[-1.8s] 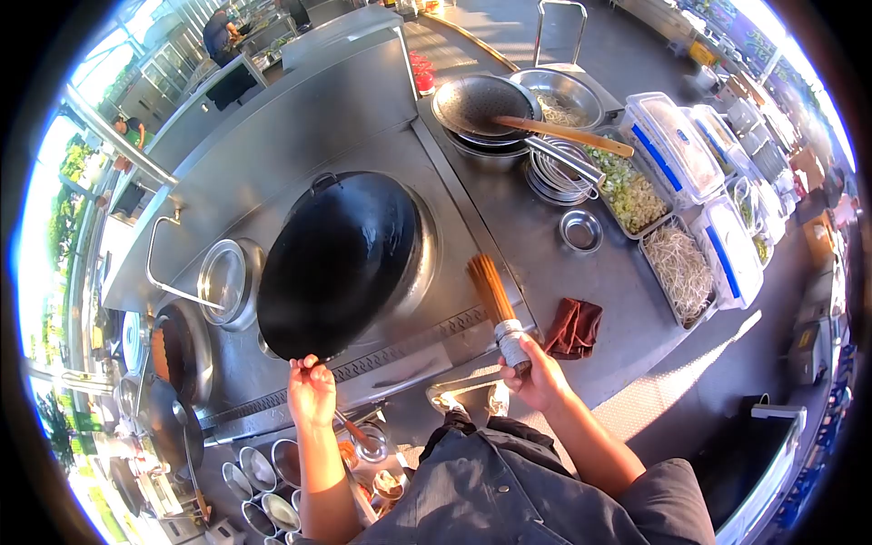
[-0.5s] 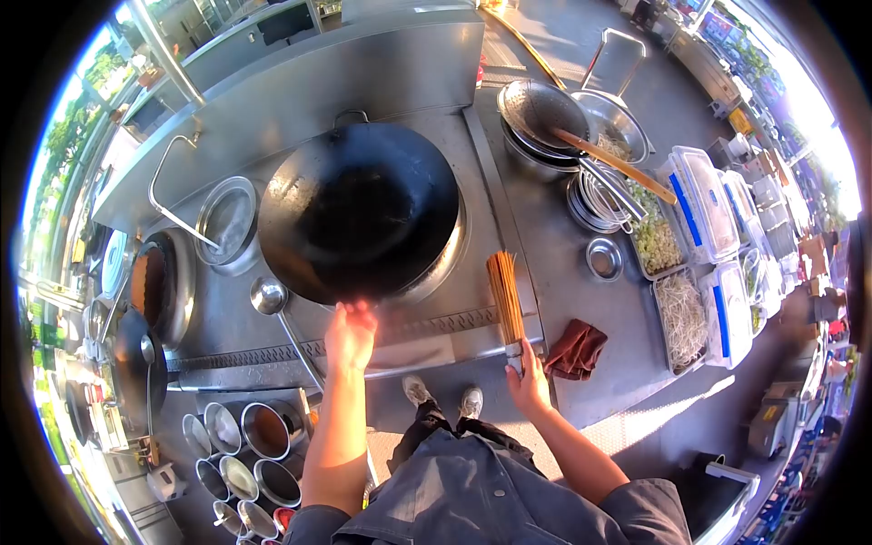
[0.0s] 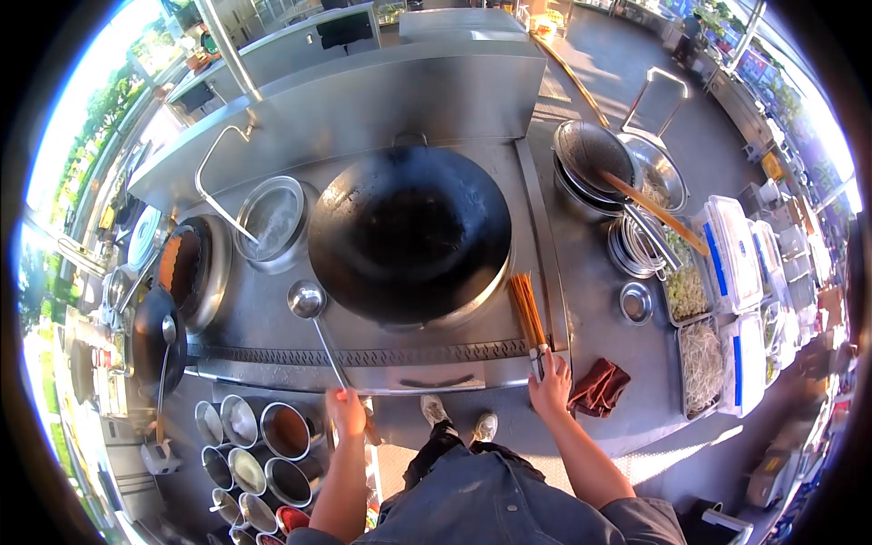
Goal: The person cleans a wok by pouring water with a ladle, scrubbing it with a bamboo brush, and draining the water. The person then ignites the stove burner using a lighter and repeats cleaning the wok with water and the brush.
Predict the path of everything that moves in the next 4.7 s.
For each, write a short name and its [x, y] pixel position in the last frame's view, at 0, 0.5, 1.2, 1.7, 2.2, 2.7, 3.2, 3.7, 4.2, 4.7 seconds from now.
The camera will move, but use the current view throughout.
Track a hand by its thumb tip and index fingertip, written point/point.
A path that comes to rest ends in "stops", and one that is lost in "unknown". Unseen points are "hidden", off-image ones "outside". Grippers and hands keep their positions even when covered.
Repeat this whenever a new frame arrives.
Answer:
bamboo wok brush: [530, 324] [535, 330] [535, 330] [535, 330] [537, 328] [538, 326] [557, 322] [545, 282] [534, 342] [540, 350]
steel ladle with wooden handle: [327, 349] [279, 321] [261, 222] [259, 222] [258, 223] [256, 223] [265, 287] [300, 379] [316, 367] [330, 357]
left hand: [356, 387]/[352, 386] [319, 382]/[315, 382] [259, 260]/[259, 256] [267, 254]/[268, 258] unknown
right hand: [533, 377]/[550, 349] [544, 406]/[558, 381] [546, 423]/[566, 405] [547, 413]/[570, 395] unknown

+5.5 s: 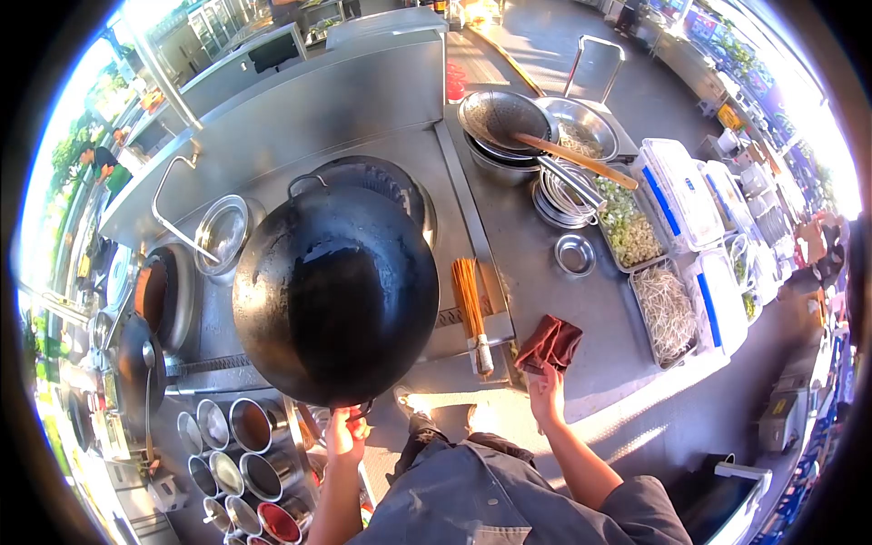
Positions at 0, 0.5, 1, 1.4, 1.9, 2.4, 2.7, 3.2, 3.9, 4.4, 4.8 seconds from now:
black two-handled wok: [335, 294] [344, 331] [339, 334] [339, 334] [339, 334] [339, 334] [339, 334] [339, 334] [335, 340] [287, 308] [246, 214]
long blue lighter: hidden hidden outside outside outside outside [401, 499] [527, 411] [520, 415] [508, 382] [492, 382]
left hand: [346, 409]/[352, 411] [365, 446]/[375, 447] [371, 538]/[374, 533] outside outside outside [407, 538]/[398, 538] [374, 451]/[385, 450] [348, 445]/[353, 439] [281, 410]/[290, 403] [230, 283]/[236, 280]
right hand: [534, 382]/[546, 364] [525, 394]/[528, 375] [483, 438]/[480, 432] [471, 450]/[475, 450] [443, 486]/[447, 476] [401, 513]/[404, 503] [408, 521]/[415, 514] [504, 439]/[500, 435] [498, 433]/[493, 430] [487, 402]/[483, 398] [467, 394]/[465, 395]

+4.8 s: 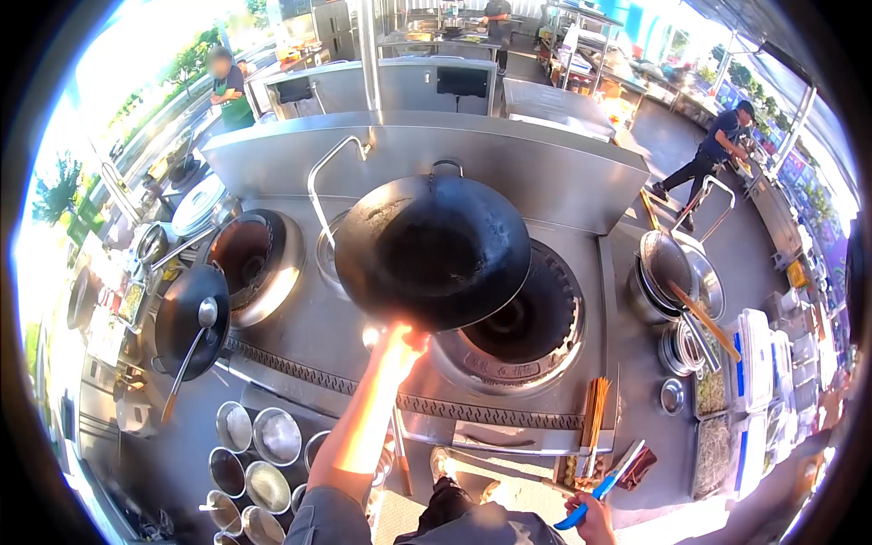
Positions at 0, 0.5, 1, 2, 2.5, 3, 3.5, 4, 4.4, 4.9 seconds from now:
steel ladle with wooden handle: [395, 411] [395, 411] [394, 405] [284, 235] [379, 381] stops
long blue lighter: [605, 486] [591, 469] [589, 467] [599, 469] [617, 475] [634, 480] [613, 485] [598, 492] [590, 488] [585, 493]
left hand: [408, 326]/[416, 326] [386, 316]/[402, 323] [415, 471]/[414, 471] [316, 281]/[308, 279] unknown
right hand: [583, 493]/[578, 493] [572, 482]/[568, 480] stops

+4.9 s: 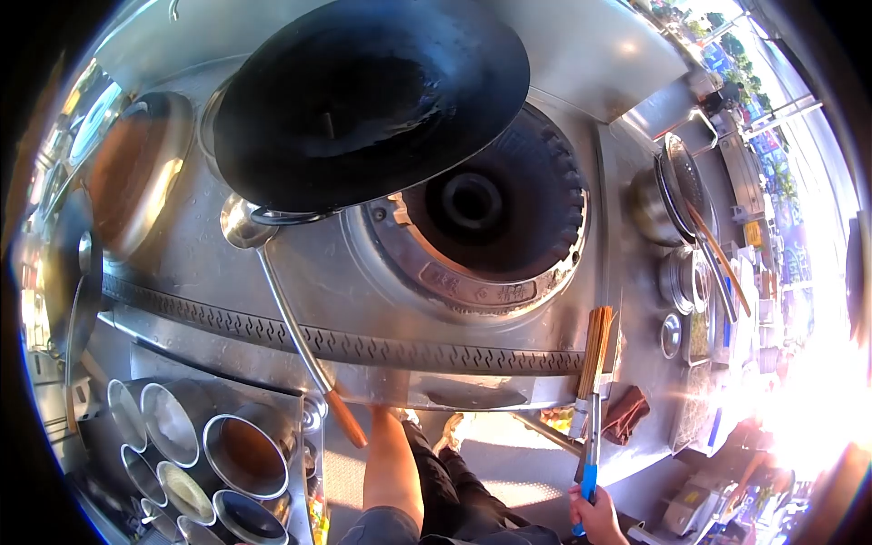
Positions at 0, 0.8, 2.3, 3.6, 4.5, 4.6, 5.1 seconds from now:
long blue lighter: [590, 466] [590, 459] [584, 443] [453, 228] [465, 225] stops
left hand: [386, 365]/[388, 358] [360, 380]/[358, 369] [499, 467]/[500, 455] [445, 249]/[429, 241] [451, 240]/[445, 240] stops
right hand: [573, 497]/[574, 487] [577, 494]/[575, 485] [590, 459]/[572, 448] [588, 488]/[578, 483] [593, 493]/[579, 491] [594, 494]/[580, 490] [585, 485]/[570, 482]

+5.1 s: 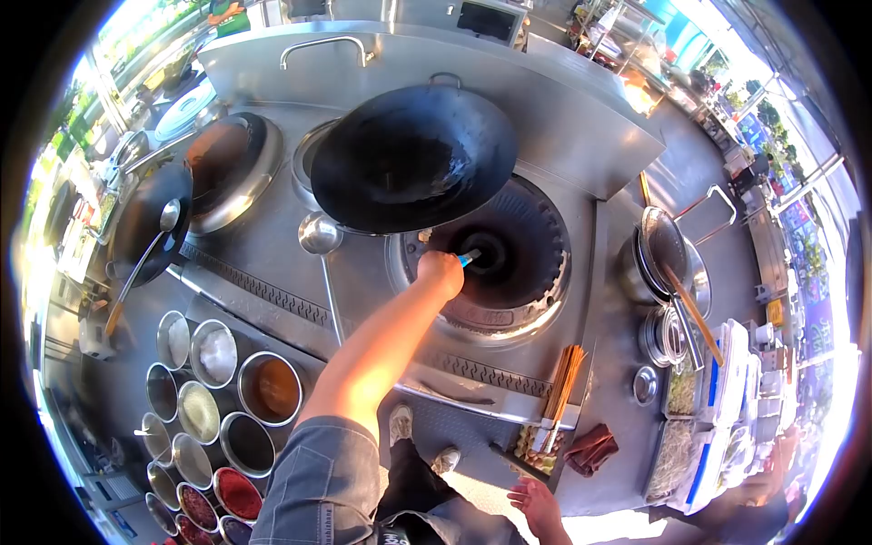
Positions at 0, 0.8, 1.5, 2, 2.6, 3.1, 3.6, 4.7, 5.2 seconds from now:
long blue lighter: [462, 260] [467, 295] [555, 461] [545, 450] [541, 442] [528, 436] [532, 438] [539, 440] [541, 442]
left hand: [450, 272]/[447, 270] [455, 322]/[440, 323] [383, 388]/[376, 384] [369, 377]/[360, 372] [360, 365]/[355, 366] [358, 362]/[354, 363] [352, 366]/[353, 363] [367, 378]/[368, 374] [372, 378]/[375, 370]
right hand: [534, 485]/[522, 482] [527, 470]/[517, 465] [539, 468]/[535, 463] [532, 459]/[521, 467] [527, 453]/[523, 457] [514, 444]/[511, 448] [515, 446]/[515, 443] [523, 446]/[521, 444] [524, 451]/[523, 445]

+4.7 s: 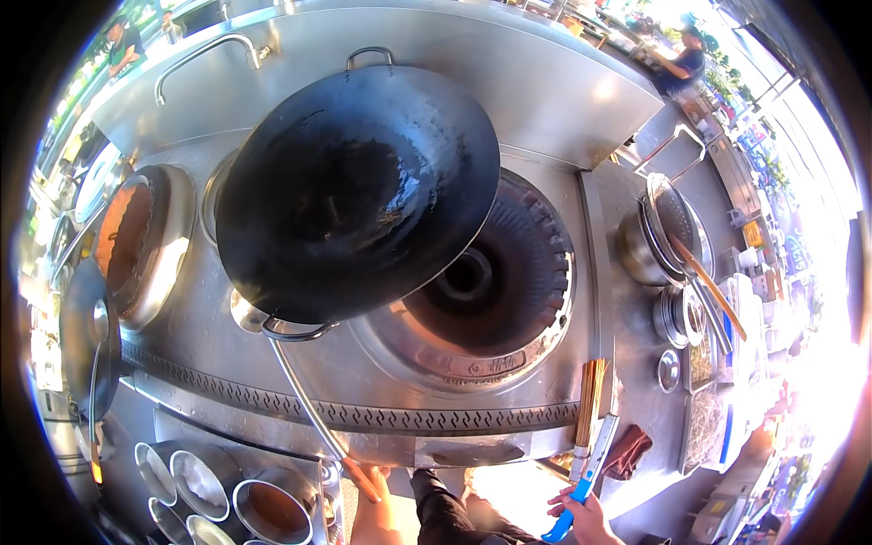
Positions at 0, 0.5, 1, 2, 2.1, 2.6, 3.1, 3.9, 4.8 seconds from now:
long blue lighter: [583, 485] [585, 486] [591, 491] [587, 502] [583, 502] [582, 494] [580, 487] [589, 485] [594, 488]
left hand: [368, 448]/[368, 440] [373, 448]/[374, 436] [378, 443]/[381, 429] [337, 431]/[333, 429] [334, 426]/[332, 424] [334, 421]/[333, 419] [346, 440]/[346, 438] [380, 437]/[390, 434] [380, 433]/[390, 428]
right hand: [567, 497]/[563, 494] [569, 500]/[566, 493] [575, 508]/[570, 502] [573, 519]/[570, 517] [568, 518]/[566, 517] [562, 512]/[558, 515] [561, 501]/[555, 501] [570, 498]/[568, 495] [578, 499]/[575, 496]

